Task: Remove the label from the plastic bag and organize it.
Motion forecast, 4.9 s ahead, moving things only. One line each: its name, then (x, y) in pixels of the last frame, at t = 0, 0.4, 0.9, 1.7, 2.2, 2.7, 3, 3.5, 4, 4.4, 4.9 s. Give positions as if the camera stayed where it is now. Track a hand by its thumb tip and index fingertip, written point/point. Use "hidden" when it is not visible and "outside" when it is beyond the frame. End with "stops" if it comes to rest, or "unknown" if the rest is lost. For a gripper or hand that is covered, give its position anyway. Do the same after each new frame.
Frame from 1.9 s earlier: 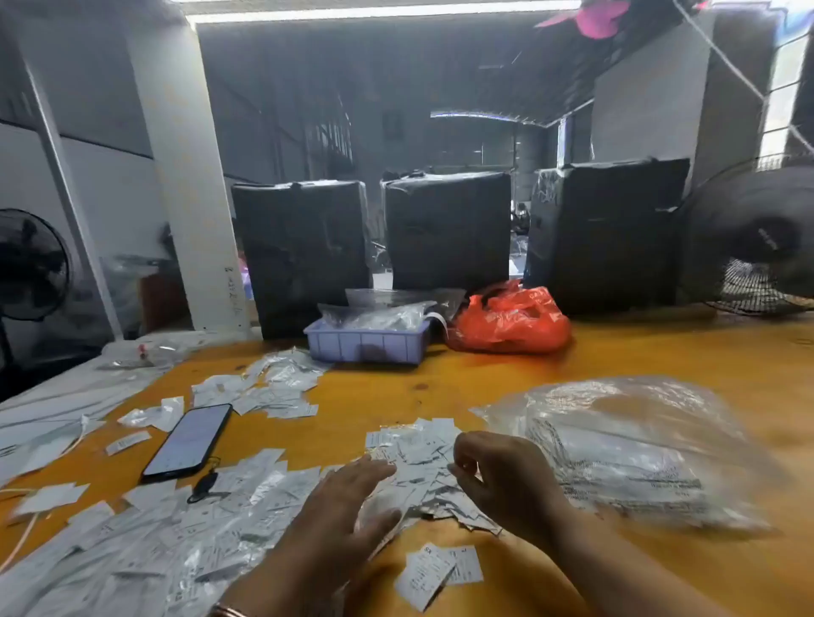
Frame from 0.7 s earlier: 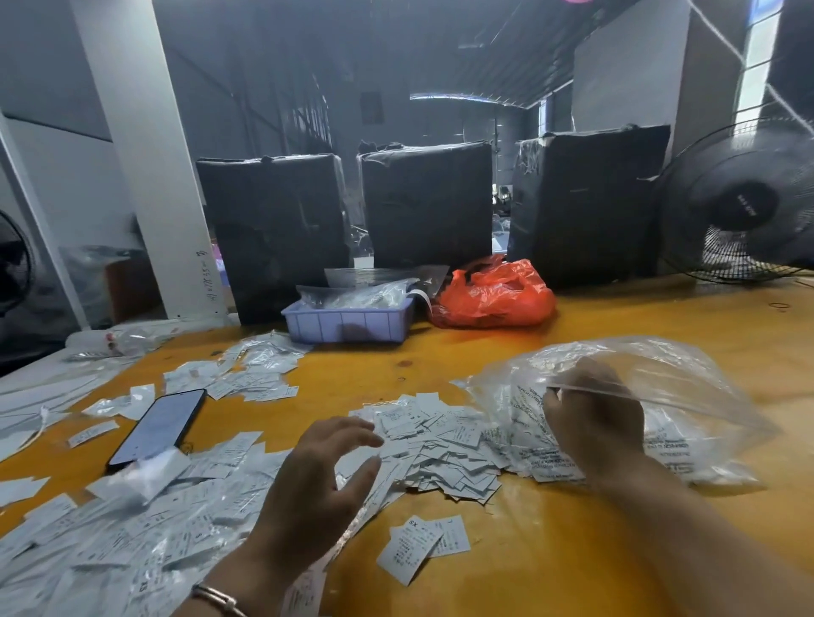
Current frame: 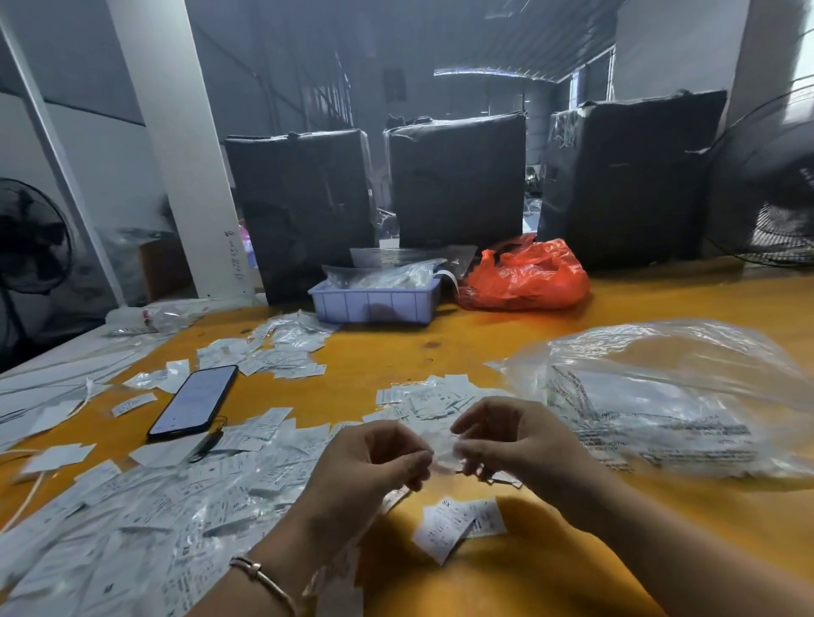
white printed label: (441, 529) (439, 531) (449, 524) (461, 475) (466, 483) (480, 409) (479, 412) (456, 418) (463, 431) (462, 442) (458, 469)
small clear plastic pouch: (440, 449) (413, 456) (412, 452) (430, 465) (427, 455) (433, 447) (439, 453) (432, 457) (444, 455) (450, 457) (454, 473)
left hand: (423, 458)/(423, 460) (408, 439)/(402, 453) (412, 433)/(405, 451) (441, 464)/(430, 465) (433, 445)/(430, 451) (435, 453)/(434, 458) (451, 470)/(436, 470) (459, 472)/(442, 471) (455, 465)/(449, 470) (452, 460)/(447, 470) (454, 469)/(448, 476)
right hand: (453, 452)/(453, 438) (433, 532)/(420, 497) (444, 534)/(428, 486) (436, 450)/(435, 468) (434, 460)/(437, 479) (476, 421)/(464, 379) (476, 419)/(475, 355) (465, 432)/(451, 370) (474, 425)/(447, 395) (478, 429)/(451, 412) (470, 450)/(451, 448)

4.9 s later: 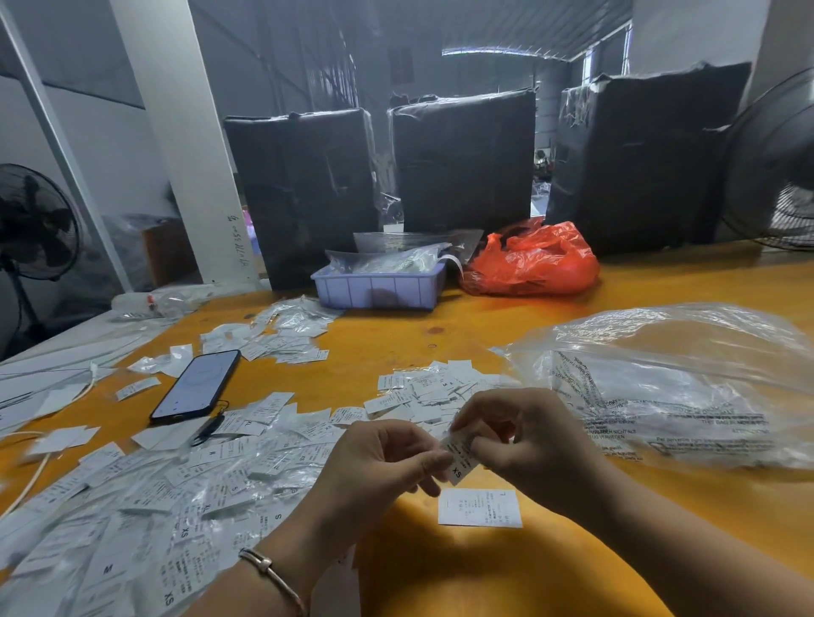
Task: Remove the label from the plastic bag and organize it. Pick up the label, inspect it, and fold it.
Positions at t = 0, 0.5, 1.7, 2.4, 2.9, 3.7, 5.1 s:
white printed label: (458, 455) (440, 456) (305, 469) hidden hidden hidden hidden
white printed label: (480, 508) (480, 508) (466, 508) (455, 464) (419, 446) (429, 460) (441, 460)
small clear plastic pouch: (453, 459) (439, 459) (308, 469) hidden hidden hidden hidden
left hand: (453, 456)/(448, 463) (447, 457)/(442, 462) (332, 421)/(332, 429) (436, 447)/(436, 418) (411, 455)/(406, 448) (407, 458)/(414, 453) (428, 460)/(430, 450)
right hand: (470, 436)/(450, 434) (448, 435)/(446, 425) (464, 528)/(469, 477) (462, 497)/(456, 460) (586, 384)/(581, 388) (614, 382)/(606, 382) (524, 404)/(511, 398)

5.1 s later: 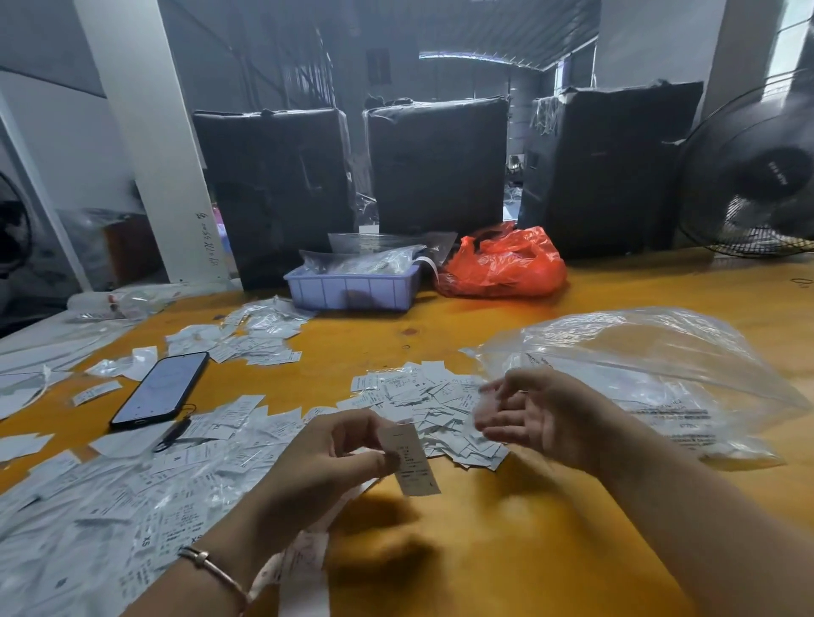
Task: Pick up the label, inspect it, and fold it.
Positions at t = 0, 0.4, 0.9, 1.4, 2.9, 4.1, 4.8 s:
white printed label: (411, 459) (421, 460) (414, 446) (459, 413) (441, 387) (407, 443) (376, 469)
small clear plastic pouch: (487, 405) (427, 409) (407, 414) (398, 424) (413, 436) (403, 447) (379, 465)
left hand: (399, 459)/(401, 450) (412, 461)/(408, 452) (397, 447)/(399, 441) (392, 436)/(380, 392) (414, 455)/(406, 448) (409, 441)/(409, 447) (399, 436)/(399, 436)
right hand: (493, 403)/(481, 397) (432, 427)/(438, 393) (410, 412)/(420, 419) (464, 403)/(439, 377) (428, 400)/(430, 328) (433, 413)/(425, 412) (440, 419)/(420, 422)

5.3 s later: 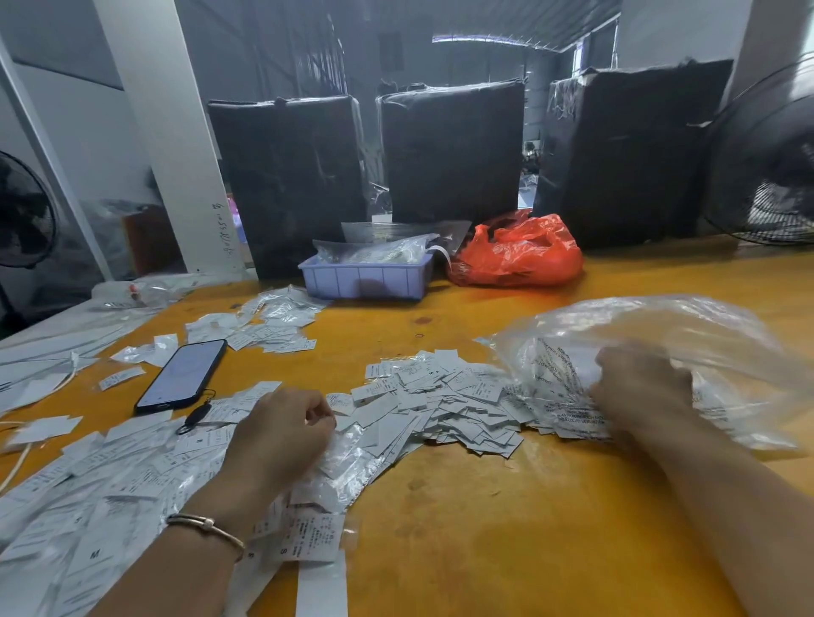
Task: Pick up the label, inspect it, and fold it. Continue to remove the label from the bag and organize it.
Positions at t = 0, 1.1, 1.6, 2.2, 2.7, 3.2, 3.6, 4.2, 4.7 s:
white printed label: hidden hidden hidden hidden hidden (470, 409) (481, 376) (441, 381) (441, 387)
small clear plastic pouch: hidden (473, 400) (422, 435) (413, 426) (414, 427) (412, 425) (411, 420) (417, 423) (420, 425)
left hand: (328, 410)/(335, 420) (413, 422)/(406, 377) (428, 449)/(428, 434) (408, 444)/(408, 440) (401, 428)/(410, 427) (415, 430)/(404, 435) (415, 424)/(415, 420) (423, 432)/(415, 430) (424, 430)/(416, 428)
right hand: (605, 382)/(605, 369) (476, 391)/(468, 393) (429, 433)/(439, 415) (478, 397)/(484, 381) (478, 391)/(485, 392) (462, 412)/(461, 391) (490, 393)/(482, 337) (440, 381)/(434, 336) (439, 386)/(438, 368)

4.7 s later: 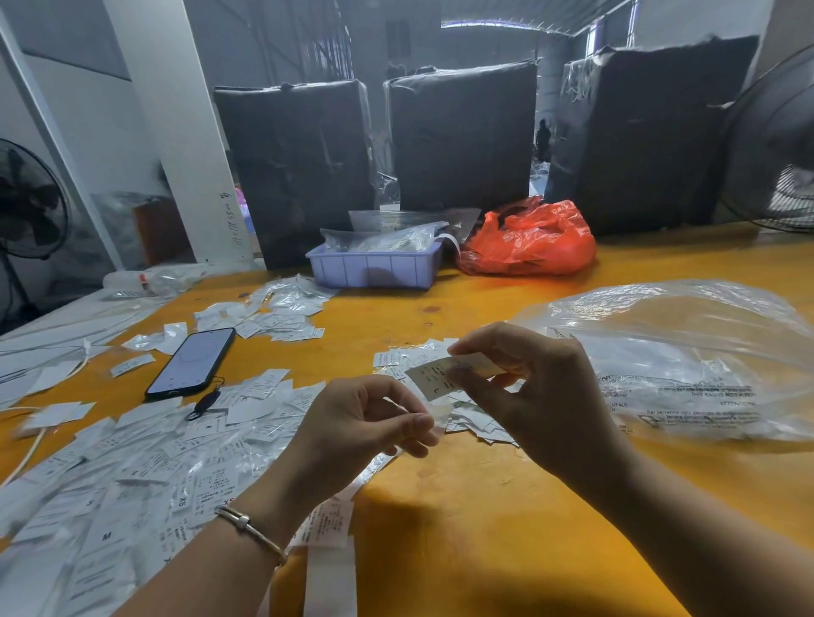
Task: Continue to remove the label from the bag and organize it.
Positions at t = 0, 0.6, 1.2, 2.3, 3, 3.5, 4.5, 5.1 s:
white printed label: (452, 373) (449, 398) (426, 399) (402, 448) (330, 453) hidden hidden hidden
small clear plastic pouch: (430, 412) (435, 416) (424, 406) (404, 444) (332, 453) hidden hidden hidden
left hand: (434, 417)/(426, 415) (435, 423)/(428, 426) (432, 413)/(433, 412) (427, 415)/(425, 418) (330, 384)/(339, 402) (367, 392)/(372, 388) (435, 393)/(424, 407) (442, 407)/(438, 404)
right hand: (450, 373)/(449, 354) (449, 393)/(442, 365) (455, 379)/(447, 364) (434, 414)/(424, 406) (623, 369)/(624, 363) (620, 318)/(617, 329) (463, 357)/(470, 353) (524, 404)/(561, 411)

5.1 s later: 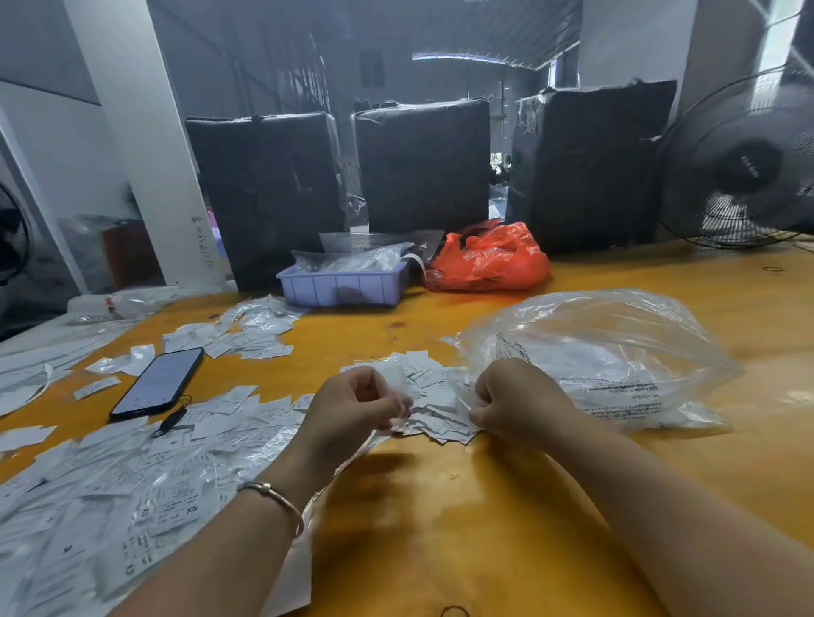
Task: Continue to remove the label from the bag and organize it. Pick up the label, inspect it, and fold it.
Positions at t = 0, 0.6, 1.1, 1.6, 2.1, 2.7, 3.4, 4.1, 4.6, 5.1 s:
white printed label: hidden (458, 382) (450, 352) (446, 383) (433, 391) (419, 427) (337, 424) hidden hidden hidden
small clear plastic pouch: (392, 385) (416, 399) (420, 403) (425, 409) (427, 402) (418, 425) (337, 424) hidden hidden hidden
left hand: (396, 411)/(392, 408) (412, 415)/(407, 412) (413, 414)/(411, 415) (419, 416)/(419, 418) (421, 414)/(422, 417) (424, 418)/(423, 423) (339, 389)/(353, 387) (326, 402)/(322, 390) (375, 403)/(378, 399) (415, 434)/(418, 400)
right hand: (472, 406)/(501, 410) (485, 365)/(452, 349) (449, 354)/(456, 295) (457, 370)/(431, 347) (447, 360)/(434, 349) (430, 387)/(421, 385) (501, 367)/(498, 376) (555, 371)/(563, 355) (550, 341)/(548, 356) (431, 405)/(427, 407)

